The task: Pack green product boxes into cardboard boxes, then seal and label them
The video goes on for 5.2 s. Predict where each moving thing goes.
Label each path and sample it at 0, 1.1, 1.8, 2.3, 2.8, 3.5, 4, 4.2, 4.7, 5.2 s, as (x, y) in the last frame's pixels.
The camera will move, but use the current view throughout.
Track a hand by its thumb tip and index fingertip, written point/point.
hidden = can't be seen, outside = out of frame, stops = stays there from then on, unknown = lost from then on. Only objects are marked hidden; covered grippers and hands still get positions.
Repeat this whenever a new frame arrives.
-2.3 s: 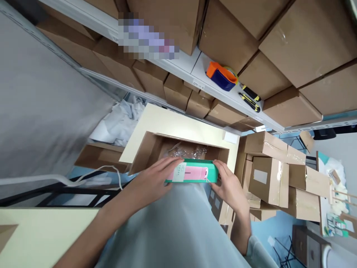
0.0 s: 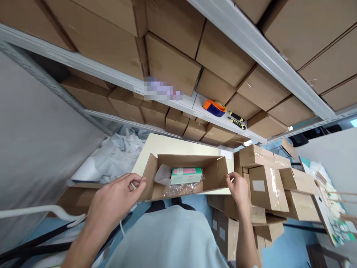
green product box: (186, 176) outside hidden hidden hidden hidden hidden hidden hidden hidden
long cardboard shipping box: (185, 177) outside hidden hidden hidden hidden hidden hidden hidden hidden
right hand: (228, 176)/(227, 180) outside unknown

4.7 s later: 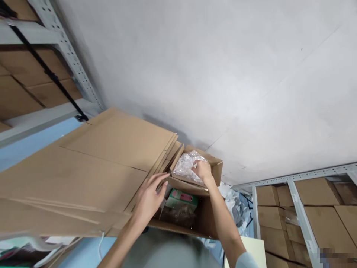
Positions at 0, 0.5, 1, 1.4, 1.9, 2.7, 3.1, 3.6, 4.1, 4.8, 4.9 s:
green product box: (182, 199) (182, 199) (182, 199) (191, 200) (194, 211) outside outside outside outside stops
long cardboard shipping box: (181, 208) (181, 208) (181, 208) (184, 207) (185, 220) outside outside outside outside outside outside
piece of bubble wrap: (180, 214) (180, 214) (184, 215) (187, 215) (187, 226) outside outside outside outside stops
piece of bubble wrap: (190, 164) (196, 171) (179, 207) (166, 202) (163, 211) outside outside outside outside stops
left hand: (165, 181)/(169, 175) (172, 186)/(171, 174) (170, 207)/(172, 206) (158, 198)/(157, 187) (160, 200)/(155, 204) outside outside outside outside outside outside
right hand: (193, 167)/(194, 164) (208, 185)/(206, 185) (193, 220)/(192, 217) (222, 216)/(224, 218) (232, 243)/(230, 252) outside outside outside outside outside outside

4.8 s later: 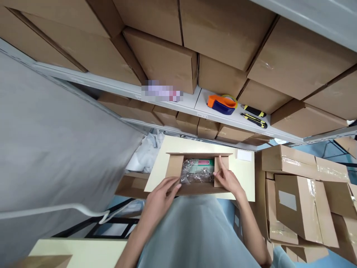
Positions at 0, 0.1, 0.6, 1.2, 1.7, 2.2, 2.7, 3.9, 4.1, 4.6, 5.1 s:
orange and blue tape dispenser: (222, 104) (222, 104) (222, 104) (222, 104) (222, 104) (222, 104) (222, 104) (220, 116) (212, 146) (189, 172) (174, 188)
left hand: (177, 184)/(178, 178) (182, 184)/(181, 179) (188, 170)/(167, 155) (180, 169)/(176, 166) (181, 165)/(175, 164) (182, 166)/(175, 164) (183, 165)/(179, 163) (209, 138)/(210, 132) (202, 164)/(204, 159) (160, 192)/(162, 181) (136, 202)/(142, 206)
right hand: (215, 173)/(218, 156) (216, 173)/(218, 157) (223, 176)/(235, 156) (228, 170)/(228, 171) (225, 170)/(227, 172) (224, 173)/(226, 174) (225, 168)/(227, 167) (214, 123)/(215, 117) (206, 158)/(206, 148) (181, 189)/(187, 178) (187, 199)/(188, 195)

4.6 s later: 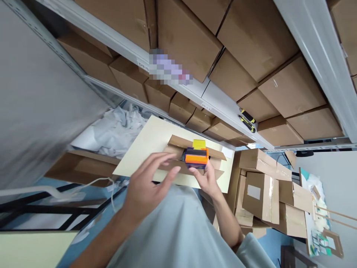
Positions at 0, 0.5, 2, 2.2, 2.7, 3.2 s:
orange and blue tape dispenser: (196, 155) (186, 166) (191, 157) (191, 158) stops
left hand: (176, 166)/(178, 157) (163, 170)/(166, 174) (144, 151)/(147, 157) (148, 150)/(148, 154) (160, 150)/(158, 155) (161, 152)/(158, 147)
right hand: (189, 168)/(190, 161) (190, 179)/(190, 176) (186, 162)/(201, 162) (187, 163)/(200, 163) (190, 165)/(202, 165) (188, 164)/(201, 166)

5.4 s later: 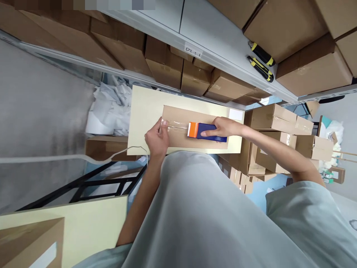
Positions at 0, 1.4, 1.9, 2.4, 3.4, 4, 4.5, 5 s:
long cardboard shipping box: (192, 129) (191, 128) (184, 129) (191, 128) (191, 128) (193, 129) (190, 128) (189, 128)
orange and blue tape dispenser: (206, 132) (246, 136) (239, 136) (242, 136) (223, 22) (225, 41) stops
left hand: (165, 122)/(166, 120) (177, 124)/(170, 128) (166, 124)/(162, 130) (182, 124)/(164, 108) (222, 71)/(220, 44) (180, 109)/(161, 92) (183, 122)/(166, 110) unknown
right hand: (197, 139)/(217, 138) (244, 139)/(251, 139) (234, 139)/(242, 139) (238, 137)/(243, 138) (227, 43)/(227, 32) (244, 95)/(244, 84) (231, 123)/(230, 117) (233, 124)/(232, 118)

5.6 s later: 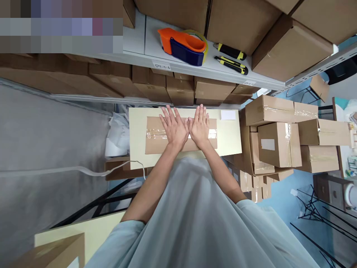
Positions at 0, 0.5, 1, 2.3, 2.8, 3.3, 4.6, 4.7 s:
left hand: (188, 118)/(176, 106) (147, 111)/(144, 109) (125, 118)/(146, 123) (159, 135)/(149, 129) (158, 135)/(148, 130) (159, 135)/(150, 129) (182, 139)/(173, 127) (194, 137)/(186, 126)
right hand: (189, 117)/(196, 105) (216, 116)/(216, 113) (223, 122)/(209, 125) (207, 134)/(206, 129) (206, 134)/(208, 131) unknown

